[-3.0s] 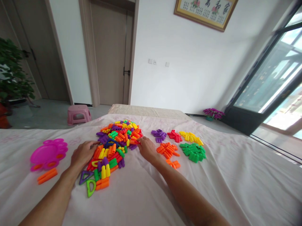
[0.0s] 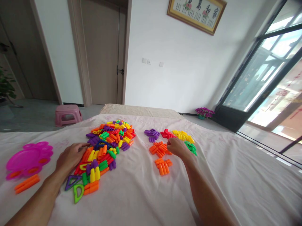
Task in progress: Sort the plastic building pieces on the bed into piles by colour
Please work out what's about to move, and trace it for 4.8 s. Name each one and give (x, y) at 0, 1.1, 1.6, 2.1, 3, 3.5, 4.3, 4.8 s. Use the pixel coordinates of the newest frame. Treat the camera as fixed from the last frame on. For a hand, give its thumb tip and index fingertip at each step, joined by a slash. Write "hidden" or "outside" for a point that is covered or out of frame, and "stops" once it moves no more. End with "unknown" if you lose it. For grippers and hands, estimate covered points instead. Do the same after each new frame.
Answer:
right hand: (171, 147)/(168, 147) (158, 162)/(157, 162) (172, 157)/(171, 154) (168, 152)/(168, 154) (136, 145)/(132, 144) (150, 163)/(149, 164) (144, 176)/(140, 174) (143, 176)/(140, 178)

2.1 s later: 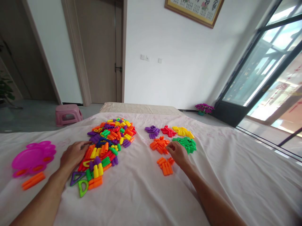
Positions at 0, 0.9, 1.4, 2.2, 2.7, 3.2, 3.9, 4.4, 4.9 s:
yellow double-tube piece: (98, 170) (98, 170) (98, 170) (98, 170) (98, 170) (98, 170) (107, 182) (113, 178) (117, 174)
right hand: (168, 147)/(168, 149) (137, 142)/(133, 141) (151, 159)/(150, 160) (145, 171)/(142, 169) (145, 171)/(142, 173) (145, 169)/(142, 171) (145, 170)/(143, 172) stops

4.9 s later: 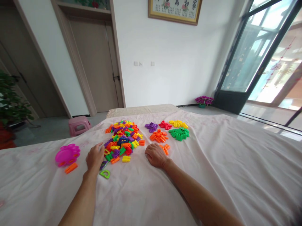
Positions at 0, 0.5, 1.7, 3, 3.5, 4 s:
orange double-tube piece: (142, 143) (142, 143) (165, 135) hidden hidden hidden
yellow double-tube piece: (135, 144) (135, 144) (135, 144) (138, 146) (173, 120) (177, 122)
right hand: (148, 155)/(147, 156) (146, 148)/(143, 148) (167, 137)/(166, 135) (139, 148)/(138, 147) (174, 118)/(174, 118) (178, 120)/(179, 120)

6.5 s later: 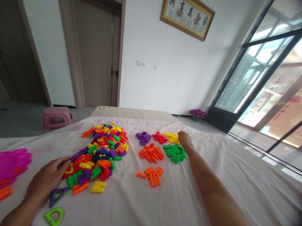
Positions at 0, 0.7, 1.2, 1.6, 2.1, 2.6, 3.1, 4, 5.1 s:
orange double-tube piece: hidden hidden (121, 150) (138, 146) (148, 148) (149, 148) hidden hidden hidden
green double-tube piece: hidden hidden hidden (113, 163) (113, 163) (113, 163) (114, 163) (155, 143) hidden
right hand: (180, 136)/(178, 134) (126, 151)/(122, 148) (121, 153)/(122, 148) (138, 149)/(137, 145) (151, 150)/(149, 146) (151, 147)/(150, 144) (117, 171)/(111, 163) (159, 145)/(155, 141) (159, 148)/(156, 146)

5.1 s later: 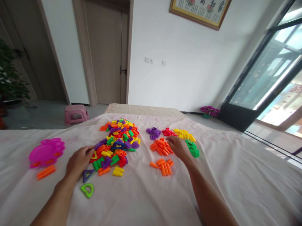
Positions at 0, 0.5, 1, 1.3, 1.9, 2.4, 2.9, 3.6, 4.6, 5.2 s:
small green peg: (132, 150) (132, 149) (141, 145) (180, 136) (188, 145) (197, 154) (197, 154) (197, 154) (197, 154) hidden
purple double-tube piece: (135, 145) (135, 145) (135, 145) (135, 145) (135, 145) (135, 145) (136, 144) (149, 131) hidden hidden
green double-tube piece: hidden hidden hidden hidden hidden (131, 134) (131, 134) (131, 134) (134, 134) (195, 142)
right hand: (170, 142)/(166, 141) (134, 152)/(134, 150) (147, 145)/(143, 144) (183, 138)/(180, 137) (194, 143)/(193, 143) (143, 144)/(140, 142) (136, 146)/(137, 146) (153, 133)/(152, 132) (135, 138)/(135, 134) (193, 143)/(192, 140)

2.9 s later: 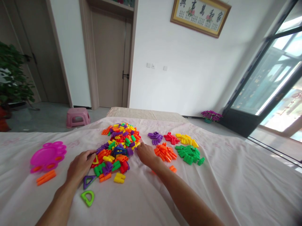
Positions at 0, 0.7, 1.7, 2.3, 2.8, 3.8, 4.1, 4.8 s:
purple double-tube piece: (137, 149) (151, 136) hidden hidden hidden hidden hidden hidden
green double-tube piece: (134, 138) (134, 138) (136, 139) (198, 148) (198, 154) hidden hidden hidden
orange double-tube piece: hidden hidden hidden (119, 158) (119, 158) (121, 158) (120, 158) (135, 160)
right hand: (138, 151)/(138, 151) (155, 138)/(153, 137) (137, 143)/(136, 139) (196, 149)/(194, 146) (199, 153)/(197, 150) (123, 163)/(123, 157) (128, 160)/(125, 158) (140, 164)/(133, 159)

